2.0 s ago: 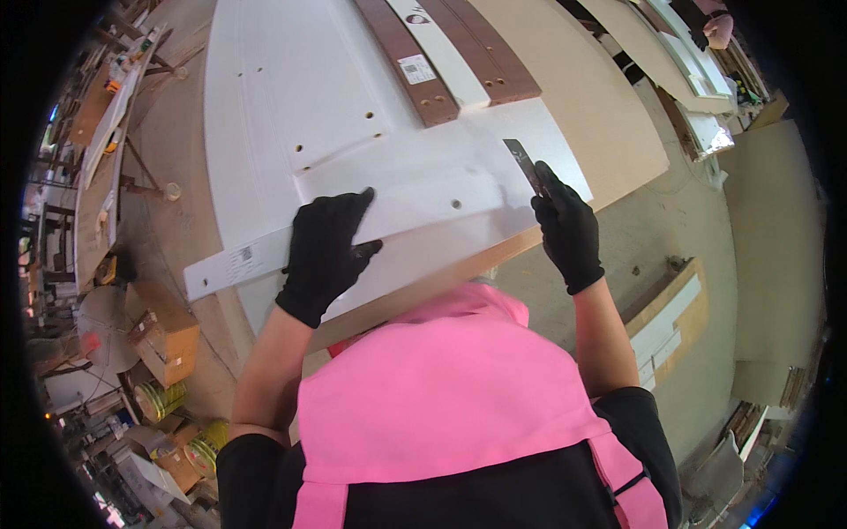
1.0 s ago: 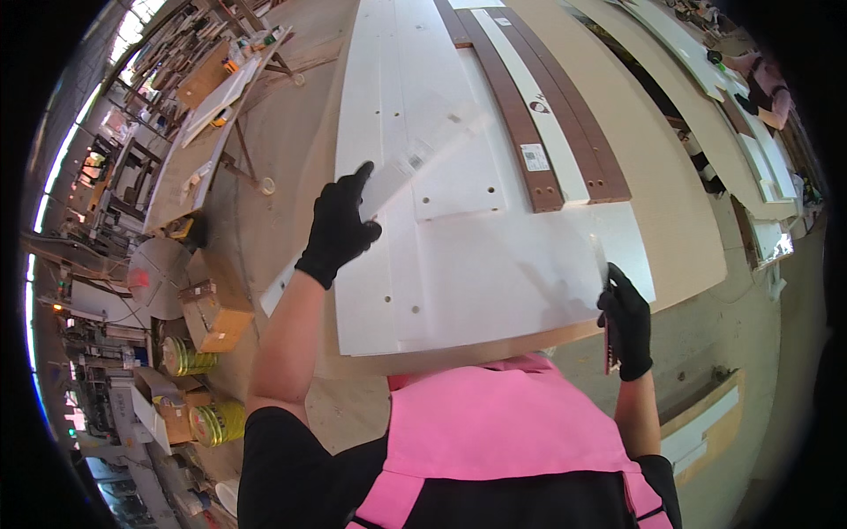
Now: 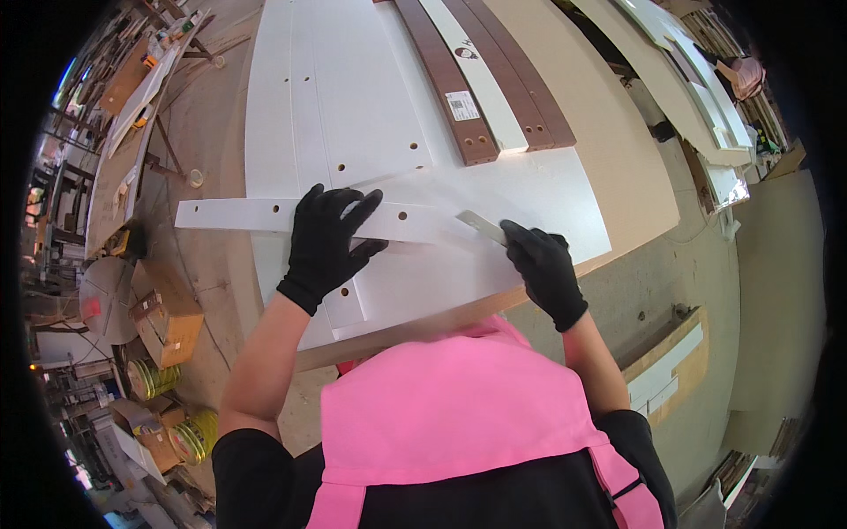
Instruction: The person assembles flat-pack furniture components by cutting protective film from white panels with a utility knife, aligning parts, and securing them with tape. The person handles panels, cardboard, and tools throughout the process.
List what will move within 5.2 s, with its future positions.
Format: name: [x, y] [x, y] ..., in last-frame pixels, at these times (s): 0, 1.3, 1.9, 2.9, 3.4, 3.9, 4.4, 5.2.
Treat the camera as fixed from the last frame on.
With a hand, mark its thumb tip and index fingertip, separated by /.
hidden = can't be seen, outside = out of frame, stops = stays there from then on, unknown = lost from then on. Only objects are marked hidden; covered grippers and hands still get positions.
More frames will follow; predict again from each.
utility knife: [510, 242] [457, 251] [504, 257] [488, 166] [462, 136] [459, 146] [451, 151] [447, 148]
narrow white strip with drilled holes: [324, 218] [304, 213] [307, 214] [424, 63] [412, 70] [408, 64] [408, 59] [410, 69]
left hand: [378, 241]/[377, 193] [381, 247]/[381, 198] [380, 247]/[377, 197] [336, 230]/[308, 190] [333, 232]/[311, 197] [340, 227]/[327, 192] [317, 168]/[285, 139] [279, 172]/[242, 163]
right hand: [514, 249]/[505, 228] [465, 256]/[455, 236] [476, 228]/[470, 213] [474, 130]/[468, 144] [457, 143]/[462, 133] [455, 162]/[458, 147] [453, 164]/[458, 140] [455, 160]/[445, 133]

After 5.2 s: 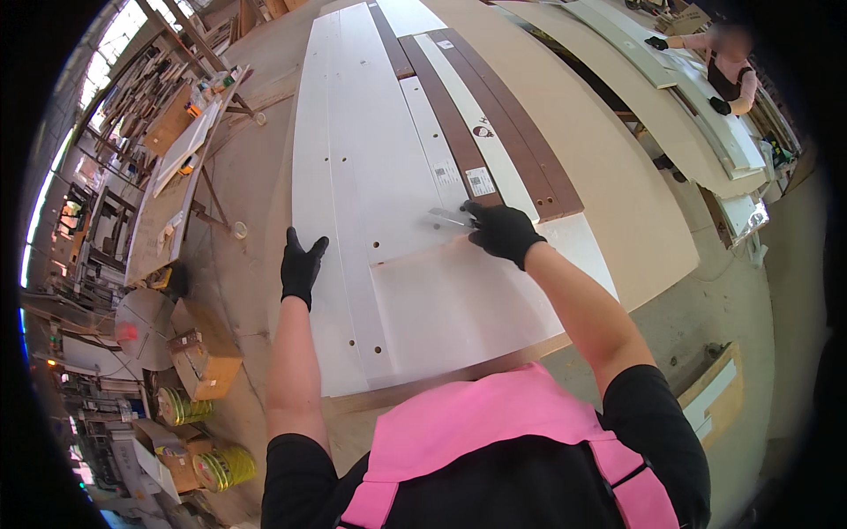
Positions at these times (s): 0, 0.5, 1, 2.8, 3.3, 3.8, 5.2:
utility knife: [470, 222] [597, 299] [640, 321] [660, 351] [640, 409] [628, 442] [668, 455]
left hand: [323, 240]/[289, 229] [325, 236]/[292, 228] [488, 303]/[464, 265] [557, 320]/[549, 286] [498, 316]/[487, 272] [577, 307]/[600, 276] [720, 380]/[722, 384]
right hand: [477, 233]/[467, 208] [580, 287]/[571, 278] [634, 310]/[620, 298] [662, 336]/[651, 327] [652, 371]/[643, 363] [648, 422]/[642, 419] [670, 457]/[669, 453]

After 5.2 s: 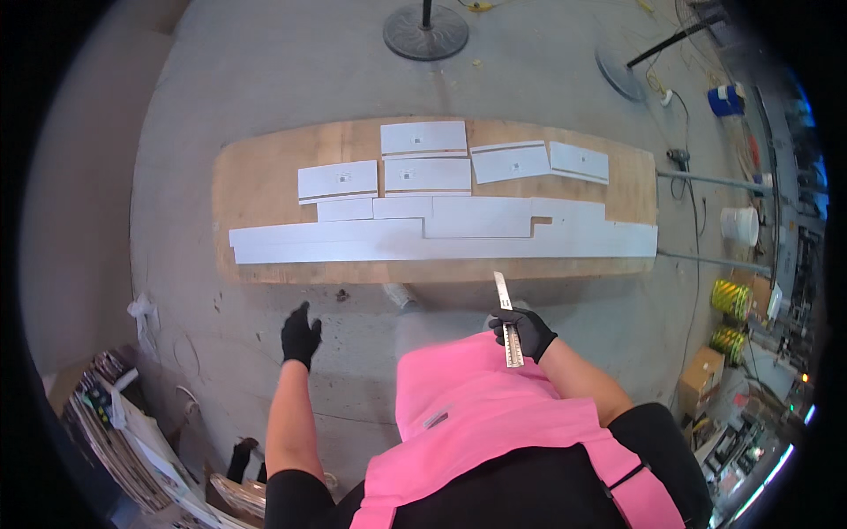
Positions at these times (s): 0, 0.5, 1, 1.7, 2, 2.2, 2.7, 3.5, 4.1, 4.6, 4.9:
utility knife: [508, 320] [470, 300] [460, 302] [469, 271] [504, 293] [554, 354] [653, 464] outside outside outside outside
small white grooved drawer panel: [337, 181] [337, 181] [339, 180] [371, 192] [450, 227] [525, 270] [689, 412] [656, 492] [634, 525] outside outside
left hand: [319, 323]/[306, 303] [355, 229]/[353, 209] [356, 202]/[362, 162] [358, 190]/[352, 174] [406, 161]/[431, 166] [483, 177]/[504, 193] [627, 454]/[666, 432] [666, 425]/[667, 419] [647, 518]/[638, 520] outside/[634, 525] [639, 526]/[633, 524]
right hand: [502, 311]/[497, 313] [463, 301]/[460, 301] [456, 302]/[452, 301] [456, 267]/[449, 267] [502, 281]/[486, 283] [549, 351]/[532, 345] [644, 457]/[646, 448] [609, 518]/[614, 513] outside outside outside

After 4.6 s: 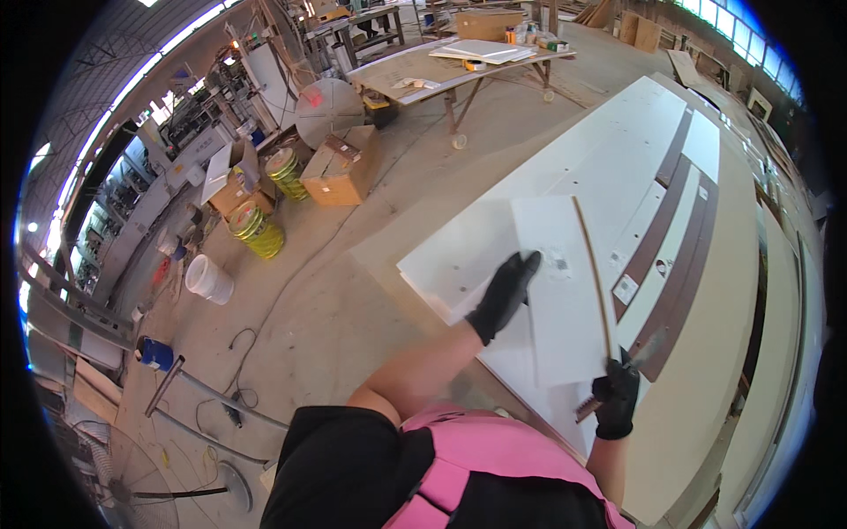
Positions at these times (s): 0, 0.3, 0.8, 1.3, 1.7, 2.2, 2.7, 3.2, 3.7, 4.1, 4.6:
utility knife: [622, 374] [616, 392] [563, 381] [557, 262] [500, 284] [548, 324] [546, 315] [507, 293] [512, 288] [519, 296] [543, 412]
small white grooved drawer panel: [562, 288] [564, 296] [471, 251] [469, 261] [470, 263] [471, 251] [463, 240] [456, 262] [459, 260] [458, 257] [450, 252]
left hand: [541, 258]/[539, 270] [534, 280]/[540, 289] [477, 217]/[482, 212] [466, 237]/[483, 222] [464, 237]/[482, 221] [428, 317]/[444, 266] [391, 239]/[407, 226] [391, 259]/[401, 252] [399, 258]/[397, 237] [414, 256]/[413, 235] [405, 248]/[404, 239]
right hand: [612, 362]/[608, 346] [619, 378]/[613, 365] [565, 381]/[557, 369] [556, 278]/[557, 257] [491, 312]/[486, 289] [541, 340]/[550, 314] [540, 331]/[553, 306] [508, 313]/[510, 288] [513, 309]/[515, 284] [518, 313]/[525, 287] [558, 391]/[552, 394]

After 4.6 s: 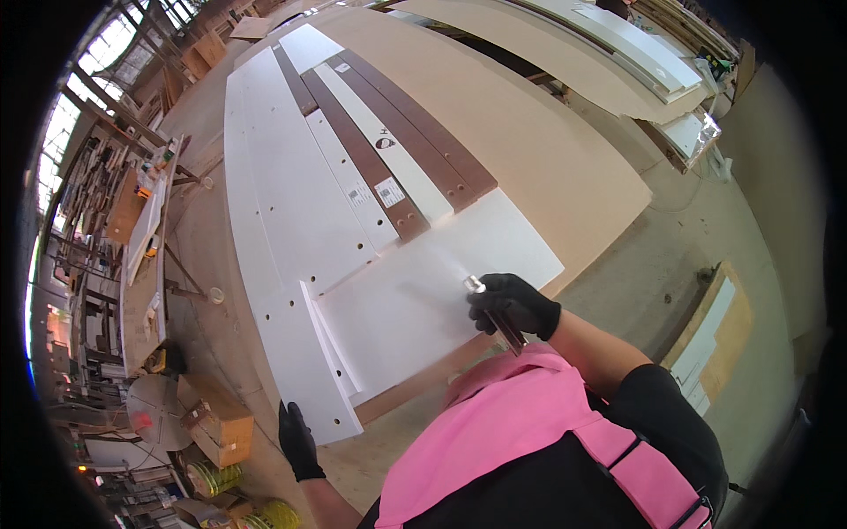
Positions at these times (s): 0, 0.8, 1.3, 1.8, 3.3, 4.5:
utility knife: [494, 315] [691, 231] [717, 220] [697, 190] [618, 191] [516, 225]
wide white panel with corner holes: [686, 135] [686, 135] [686, 135] [688, 134] [477, 302] [472, 282]
left hand: [292, 409]/[284, 404] [630, 237]/[620, 223] [636, 143]/[628, 142] [649, 154]/[645, 154] [468, 319]/[479, 312] [378, 368]/[346, 380]
right hand: [475, 296]/[476, 301] [688, 225]/[682, 220] [713, 208]/[707, 205] [690, 172]/[689, 178] [612, 196]/[597, 195] [524, 254]/[498, 215]

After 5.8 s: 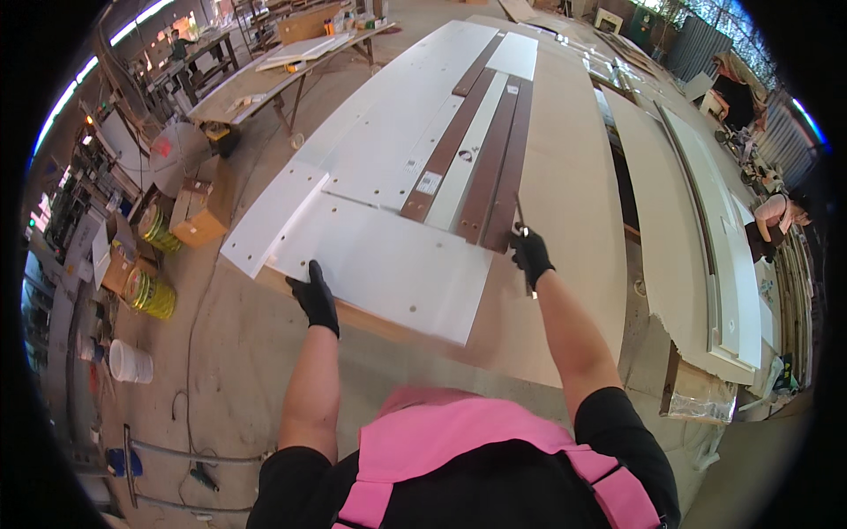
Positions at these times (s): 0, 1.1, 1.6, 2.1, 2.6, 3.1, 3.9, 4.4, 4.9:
utility knife: [524, 242] [557, 319] [531, 278] [490, 293] [488, 301] [514, 308] [485, 304] [465, 351] [507, 307]
small white grooved drawer panel: [274, 217] [277, 216] [318, 225] [411, 274] [404, 277] stops
left hand: [313, 262]/[290, 269] [247, 258]/[240, 263] [252, 262]/[261, 251] [386, 244]/[370, 220] [326, 232]/[312, 208] [398, 272]/[397, 241] [398, 269]/[398, 237] [394, 267]/[394, 239] [405, 334]/[420, 334]
right hand: [508, 236]/[509, 228] [545, 313]/[543, 300] [517, 276]/[508, 264] [474, 284]/[479, 293] [474, 291]/[471, 301] [506, 296]/[503, 307] [484, 312]/[493, 323] [471, 348]/[472, 352] [497, 311]/[491, 292]

